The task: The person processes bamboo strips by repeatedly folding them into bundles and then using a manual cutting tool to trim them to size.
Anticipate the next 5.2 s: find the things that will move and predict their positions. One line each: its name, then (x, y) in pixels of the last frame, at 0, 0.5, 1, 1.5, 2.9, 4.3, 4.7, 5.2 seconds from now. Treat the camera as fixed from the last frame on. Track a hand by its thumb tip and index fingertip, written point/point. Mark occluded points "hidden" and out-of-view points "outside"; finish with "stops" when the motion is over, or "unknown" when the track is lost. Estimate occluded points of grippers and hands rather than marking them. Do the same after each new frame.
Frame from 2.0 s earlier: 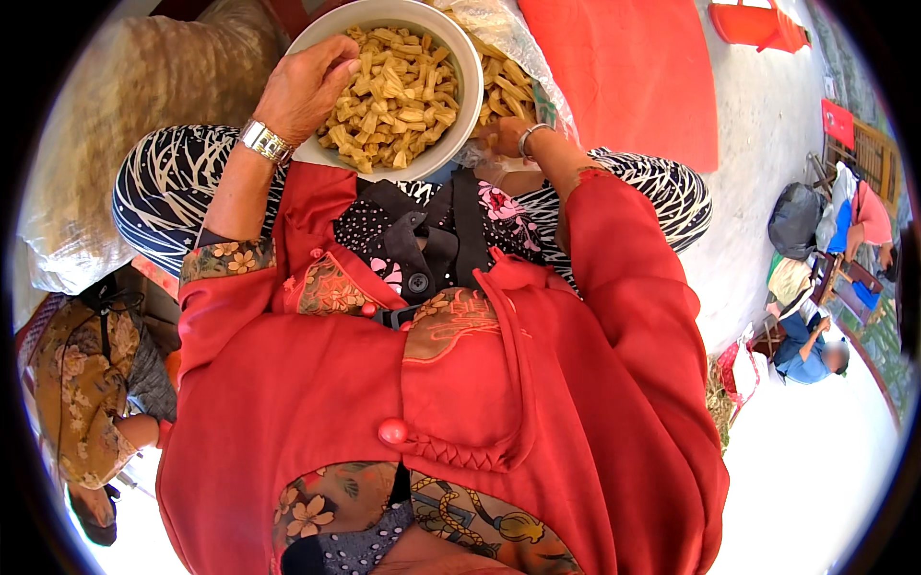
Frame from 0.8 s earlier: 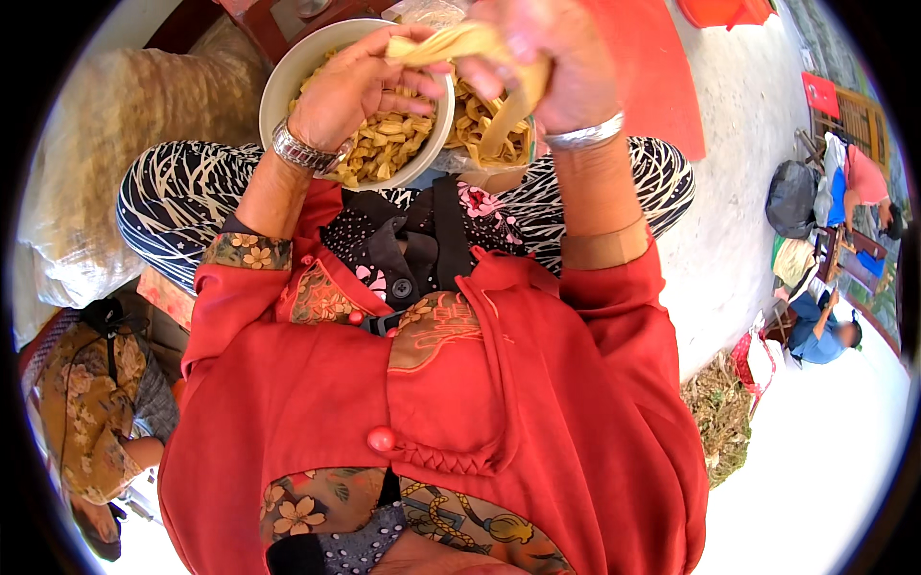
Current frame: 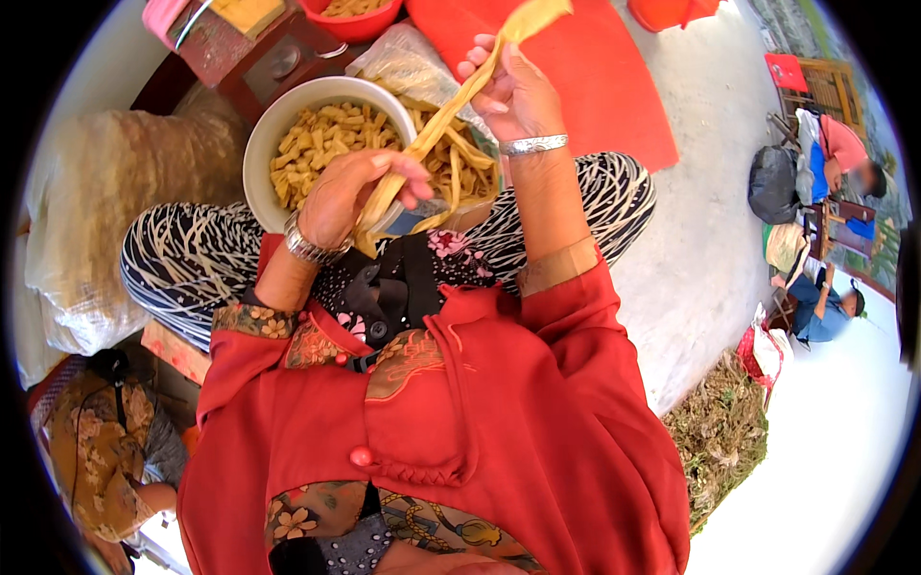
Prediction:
long pale yellow strip: (446, 115) (443, 88) (340, 176) (334, 176) (338, 187) (330, 175) (315, 186) (301, 189)
left hand: (383, 155)/(421, 173) (382, 149)/(394, 129) (329, 137)/(364, 143) (332, 200)/(329, 210) (351, 196)/(327, 126) (231, 160)/(289, 159) (282, 167)/(308, 153) (282, 172)/(288, 169)
right hand: (519, 43)/(484, 44) (525, 20)/(506, 6) (318, 211)/(300, 234) (337, 165)/(337, 205) (353, 142)/(348, 188) (397, 169)/(408, 171) (344, 203)/(350, 201) (309, 204)/(327, 210)

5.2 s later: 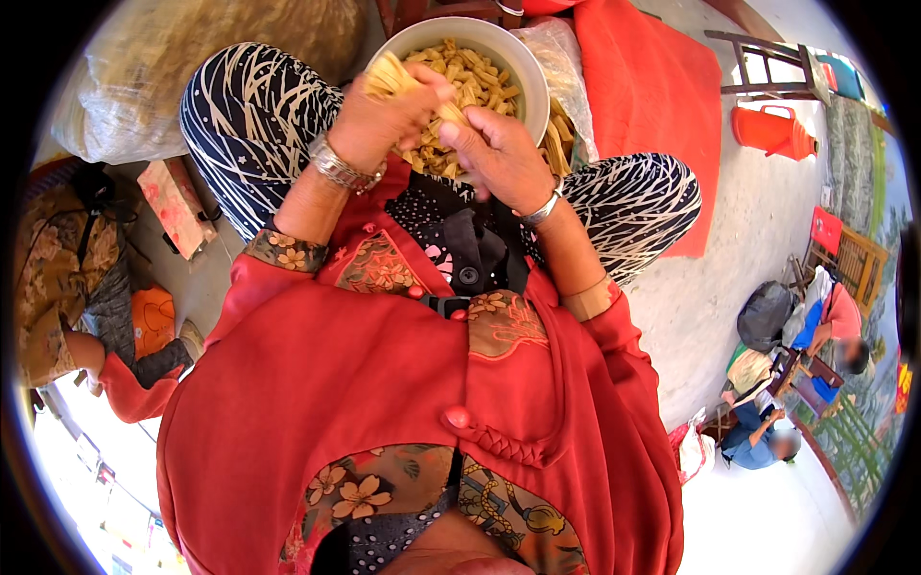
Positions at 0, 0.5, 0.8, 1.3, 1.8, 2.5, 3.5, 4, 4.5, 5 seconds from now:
long pale yellow strip: (448, 112) (460, 30) (488, 48) outside outside (496, 101) (475, 108) (467, 120) (454, 120) (482, 108)
left hand: (443, 85)/(444, 85) (415, 3)/(424, 12) (455, 12)/(456, 17) outside outside (469, 62)/(467, 90) (474, 81)/(498, 61) (493, 112)/(505, 76) (434, 66)/(495, 84) (425, 45)/(481, 71)
right hand: (449, 130)/(454, 145) (509, 59)/(522, 81) (513, 71)/(511, 85) outside outside (530, 87)/(508, 96) (507, 94)/(487, 99) (500, 105)/(481, 114) (488, 124)/(503, 102) (532, 146)/(533, 148)

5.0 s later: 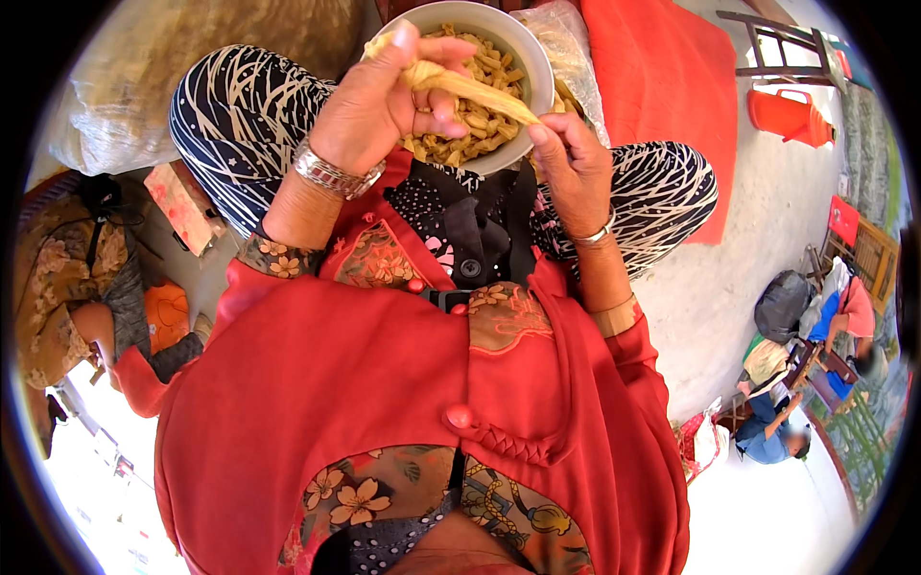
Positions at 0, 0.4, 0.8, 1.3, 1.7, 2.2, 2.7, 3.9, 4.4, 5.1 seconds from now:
long pale yellow strip: (475, 92) (451, 102) outside outside (480, 24) (510, 61) (455, 72) (466, 120) (480, 107) (457, 92)
left hand: (406, 31)/(471, 53) (428, 67)/(439, 80) outside outside (451, 68)/(440, 73) (434, 44)/(443, 64) (446, 75)/(456, 58) (467, 72)/(491, 75) (400, 30)/(454, 54) (447, 69)/(452, 73)
right hand: (531, 130)/(533, 131) (470, 119)/(469, 137) outside outside (489, 51)/(493, 48) (452, 119)/(446, 134) (485, 63)/(481, 100) (506, 97)/(480, 95) (519, 132)/(521, 140) (471, 107)/(465, 115)

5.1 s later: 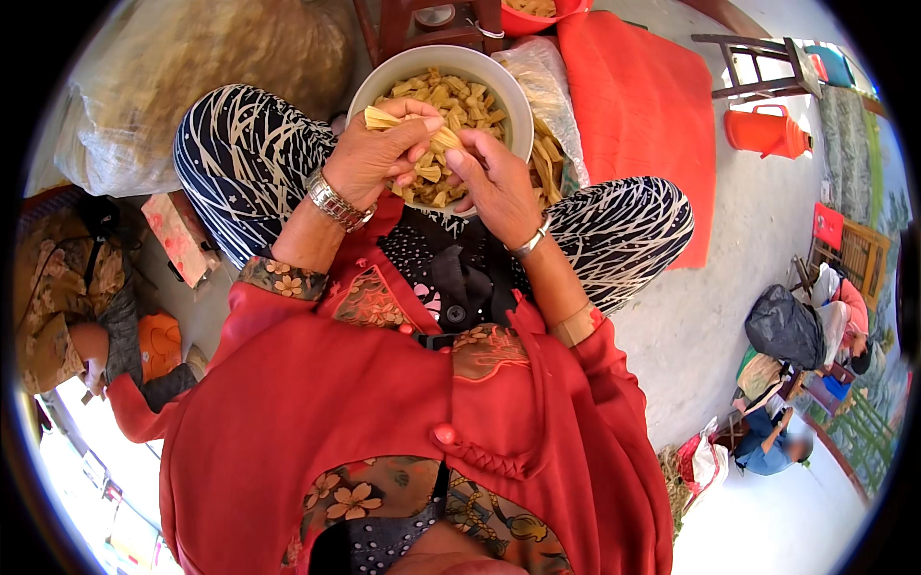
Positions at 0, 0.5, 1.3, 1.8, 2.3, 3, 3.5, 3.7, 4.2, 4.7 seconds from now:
long pale yellow strip: (443, 138) (454, 37) outside (460, 86) (461, 121) (423, 151) (447, 183) (444, 185) (445, 187) (452, 143)
left hand: (434, 116)/(439, 120) (399, 5)/(408, 13) outside (458, 124)/(451, 143) (423, 108)/(438, 129) (429, 147)/(428, 140) (435, 172)/(461, 142) (440, 186)/(467, 149) (428, 130)/(477, 151) (397, 92)/(450, 114)
right hand: (456, 152)/(451, 160) (497, 57)/(511, 75) (528, 13)/(541, 31) (475, 105)/(480, 109) (470, 144)/(453, 162) (436, 164)/(444, 175) (472, 169)/(456, 191) (473, 173)/(451, 193) (479, 162)/(473, 134) (493, 179)/(498, 179)

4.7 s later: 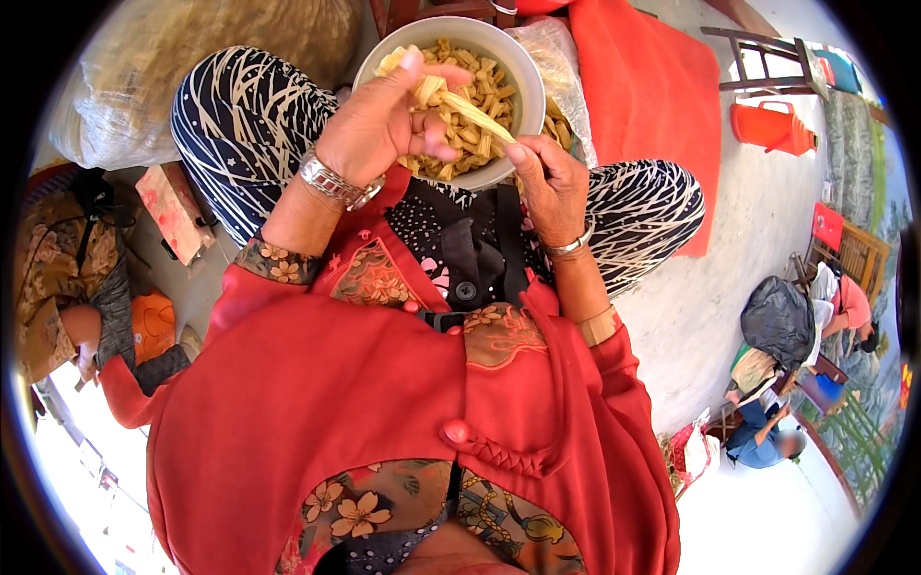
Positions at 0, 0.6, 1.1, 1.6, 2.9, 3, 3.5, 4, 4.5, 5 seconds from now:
long pale yellow strip: (468, 111) (447, 93) (453, 87) outside (495, 85) (493, 90) (452, 124) (459, 132) (471, 140) (470, 155)
left hand: (414, 55)/(466, 82) (430, 62)/(452, 78) (401, 57)/(418, 60) unknown
right hand: (509, 149)/(513, 151) (462, 112)/(462, 125) (489, 112)/(499, 123) outside (501, 108)/(481, 115) (523, 91)/(511, 89) (473, 92)/(460, 128) (496, 109)/(465, 126) (504, 103)/(474, 123) (542, 132)/(512, 129)

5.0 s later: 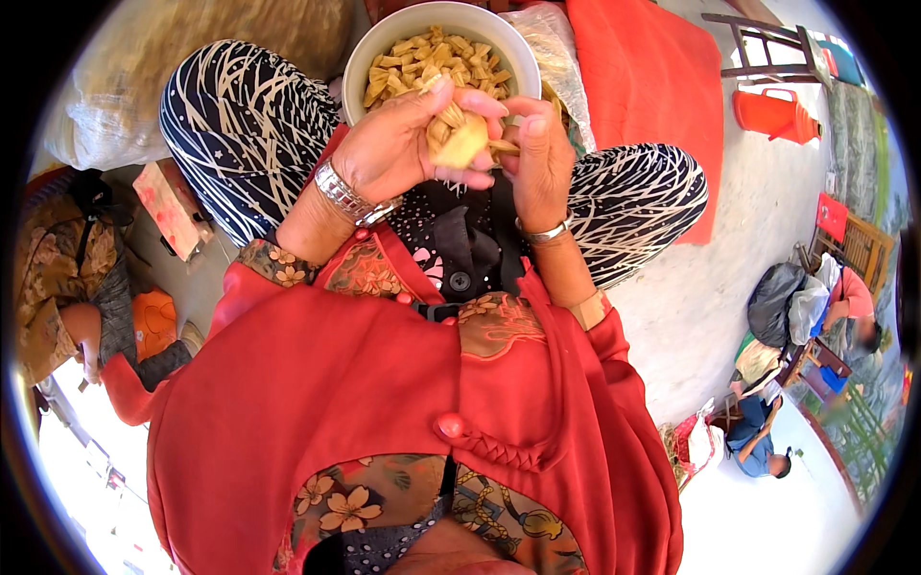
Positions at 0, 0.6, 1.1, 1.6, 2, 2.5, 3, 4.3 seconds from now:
long pale yellow strip: (460, 139) (465, 121) (426, 113) outside outside (484, 100) (446, 88) (466, 130)
left hand: (438, 71)/(498, 108) (431, 63)/(461, 96) (386, 68)/(397, 77) unknown
right hand: (534, 114)/(505, 112) (508, 131)/(508, 129) (458, 133)/(466, 160) outside outside (357, 158)/(377, 154) (462, 75)/(467, 96) (502, 106)/(474, 122)

